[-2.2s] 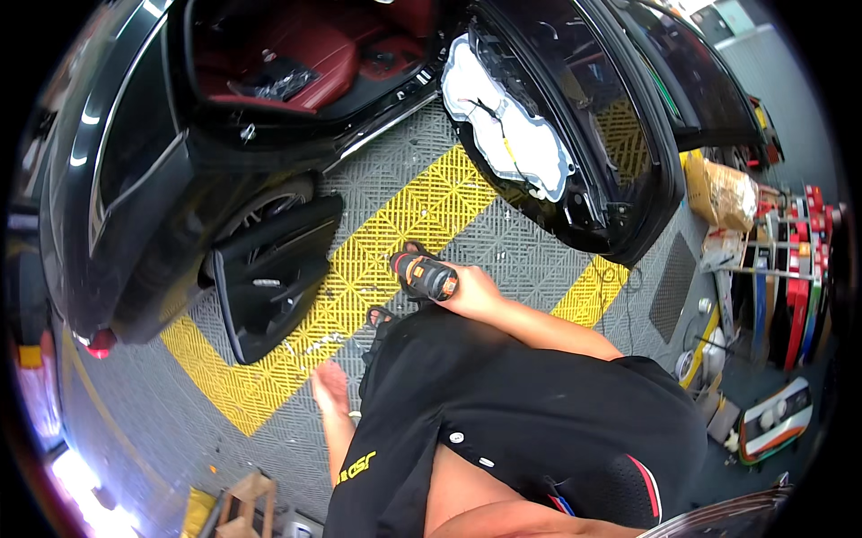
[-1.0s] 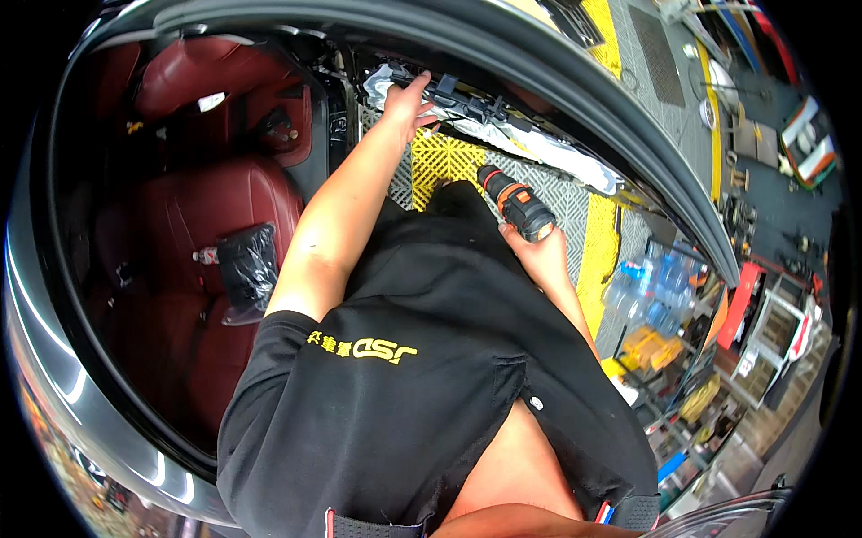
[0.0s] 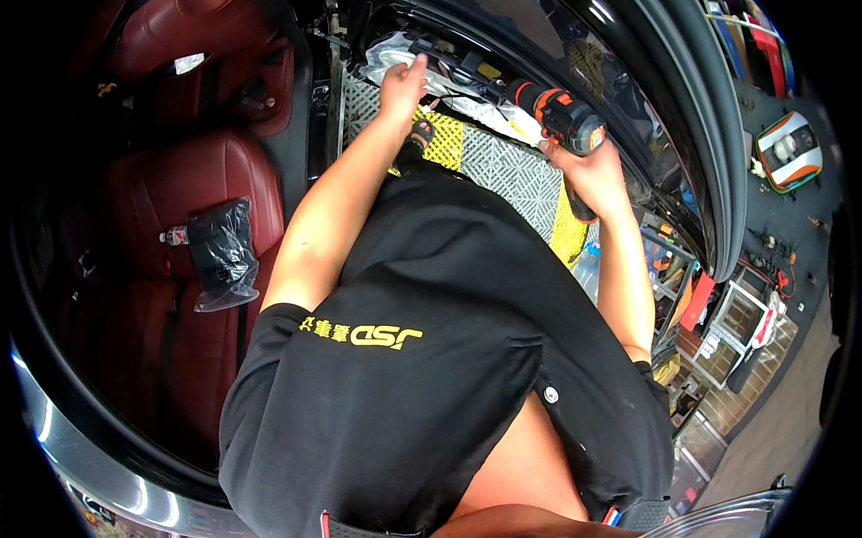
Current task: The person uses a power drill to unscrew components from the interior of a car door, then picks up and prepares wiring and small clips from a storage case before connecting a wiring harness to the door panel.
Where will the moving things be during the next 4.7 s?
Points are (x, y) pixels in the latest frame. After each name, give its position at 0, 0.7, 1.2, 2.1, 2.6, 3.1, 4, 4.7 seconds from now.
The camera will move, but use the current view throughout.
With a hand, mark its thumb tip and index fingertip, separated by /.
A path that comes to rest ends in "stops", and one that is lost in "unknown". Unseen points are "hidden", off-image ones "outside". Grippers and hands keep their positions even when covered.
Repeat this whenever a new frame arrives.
black and orange cordless drill: (563, 117) (576, 150) (568, 129) (559, 127) (557, 125) (553, 102) (557, 102) (543, 80)
left hand: (423, 56)/(417, 68) (465, 87)/(457, 70) (469, 90)/(462, 74) (432, 75)/(432, 72) (442, 62)/(456, 54) (437, 57)/(452, 51) (459, 73)/(406, 44) (454, 76)/(447, 61)
right hand: (544, 148)/(553, 135) (553, 176)/(562, 157) (552, 154)/(558, 142) (558, 132)/(559, 127) (549, 140)/(553, 129) (544, 132)/(553, 121) (542, 132)/(549, 118) (530, 115)/(537, 110)

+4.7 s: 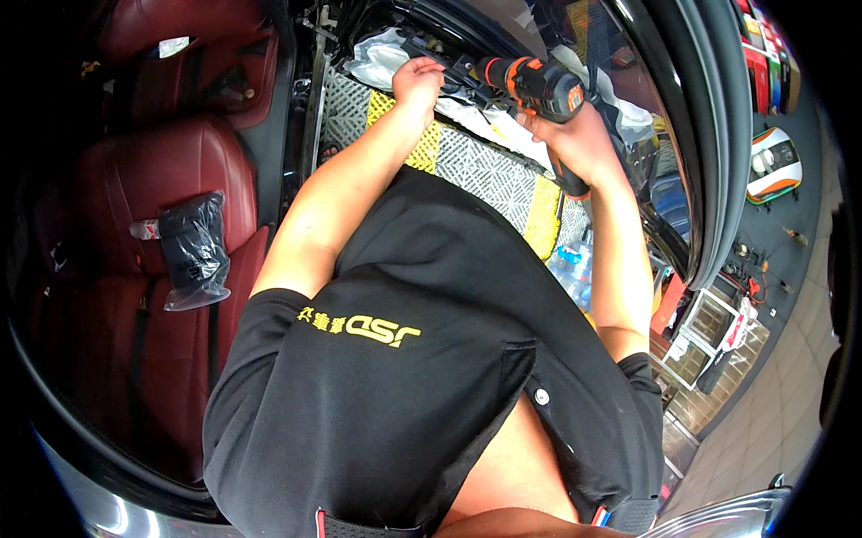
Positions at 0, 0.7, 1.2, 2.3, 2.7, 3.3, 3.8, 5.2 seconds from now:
black and orange cordless drill: (537, 87) (522, 58) (518, 58) stops
left hand: (442, 77)/(436, 61) (443, 80)/(453, 70) (445, 79)/(454, 71) (451, 72)/(451, 70) (430, 38)/(401, 43) (440, 46)/(444, 39) stops
right hand: (522, 122)/(529, 117) (505, 98)/(509, 88) (505, 95)/(512, 89) (508, 98)/(514, 91) (504, 96)/(510, 89) stops

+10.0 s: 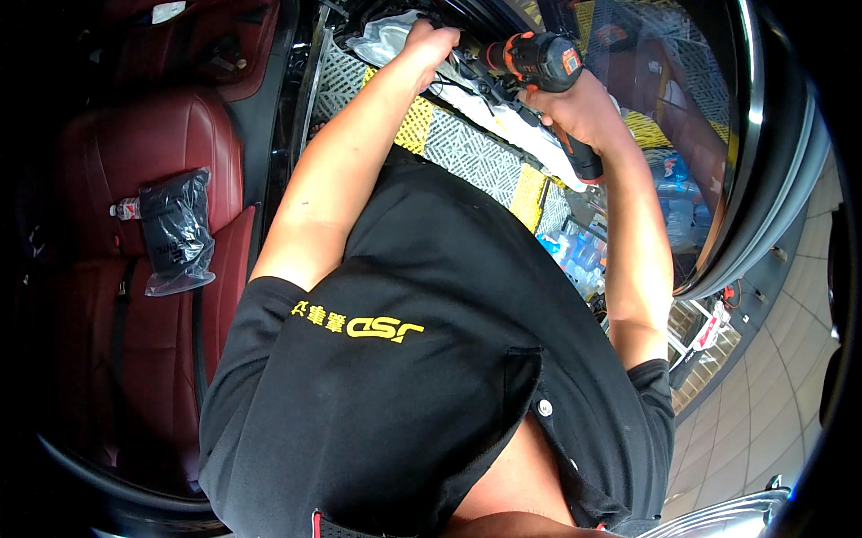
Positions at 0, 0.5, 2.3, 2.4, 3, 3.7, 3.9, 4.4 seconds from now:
black and orange cordless drill: (540, 62) (542, 61) (557, 76) (560, 79) (581, 142) (571, 170) stops
left hand: (460, 35)/(457, 29) (458, 36)/(454, 30) (458, 34)/(458, 30) (458, 34)/(458, 29) (464, 55)/(462, 34) (462, 53)/(462, 45) (450, 23)/(444, 15) (460, 61)/(470, 53)
right hand: (524, 97)/(531, 91) (520, 93)/(527, 85) (539, 115)/(546, 106) (540, 116)/(547, 107) (555, 175)/(565, 153) (548, 202)/(557, 183) (548, 203)/(557, 183) (546, 199)/(556, 176)

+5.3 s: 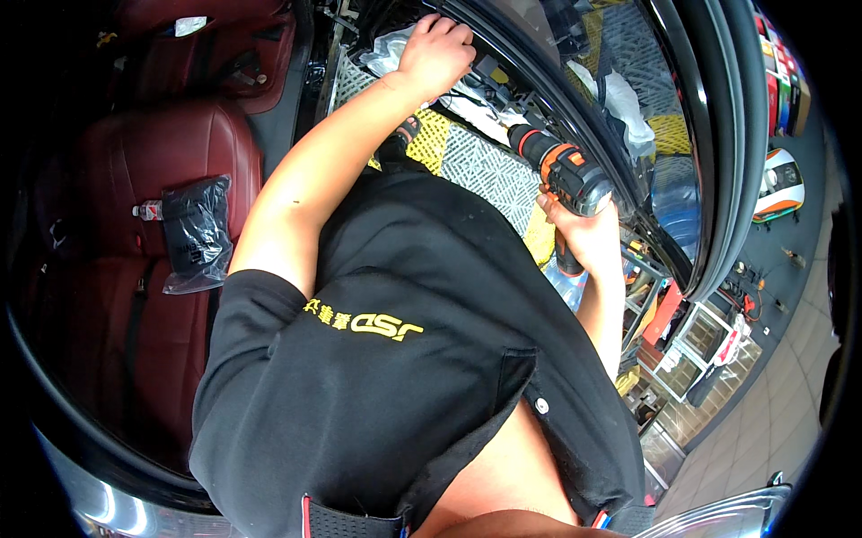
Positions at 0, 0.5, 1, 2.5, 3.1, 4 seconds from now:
black and orange cordless drill: (566, 171) (567, 172) (579, 160) (575, 172) (575, 169) (579, 155)
left hand: (463, 63)/(467, 54) (466, 61)/(468, 57) (454, 103)/(453, 98) (463, 39)/(462, 33) (464, 58)/(461, 53) (418, 136)/(403, 119)
right hand: (543, 202)/(551, 182) (543, 202)/(552, 183) (552, 190)/(561, 171) (548, 199)/(557, 180) (548, 197)/(558, 178) (551, 182)/(562, 166)

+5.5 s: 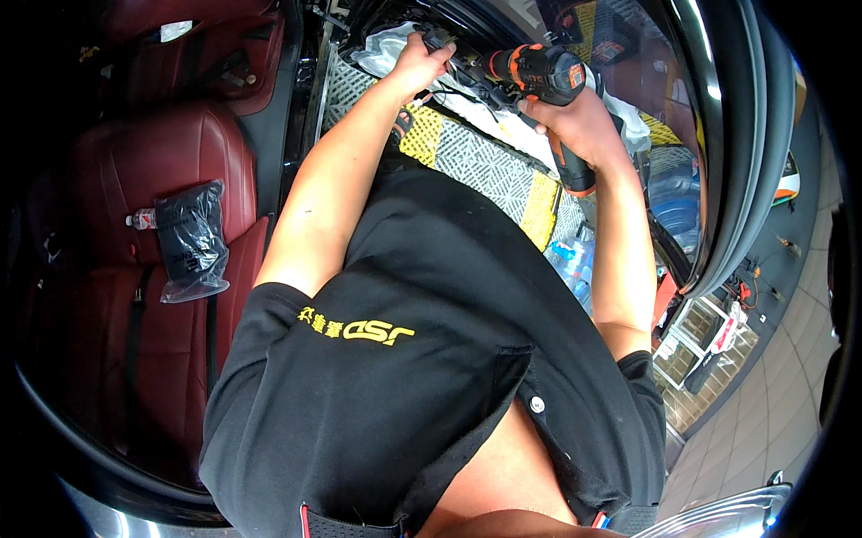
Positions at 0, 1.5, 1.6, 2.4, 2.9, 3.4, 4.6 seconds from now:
black and orange cordless drill: (541, 74) (535, 68) (534, 76) (403, 180) (398, 228) (497, 155) (538, 72)
left hand: (454, 45)/(439, 42) (457, 46)/(434, 39) (455, 46)/(437, 40) (348, 74)/(377, 85) (356, 114)/(371, 118) (398, 71)/(396, 71) (451, 39)/(451, 43)
right hand: (525, 109)/(530, 104) (519, 107)/(524, 95) (519, 114)/(528, 105) (422, 199)/(417, 133) (426, 215)/(406, 171) (480, 190)/(493, 149) (522, 105)/(528, 99)

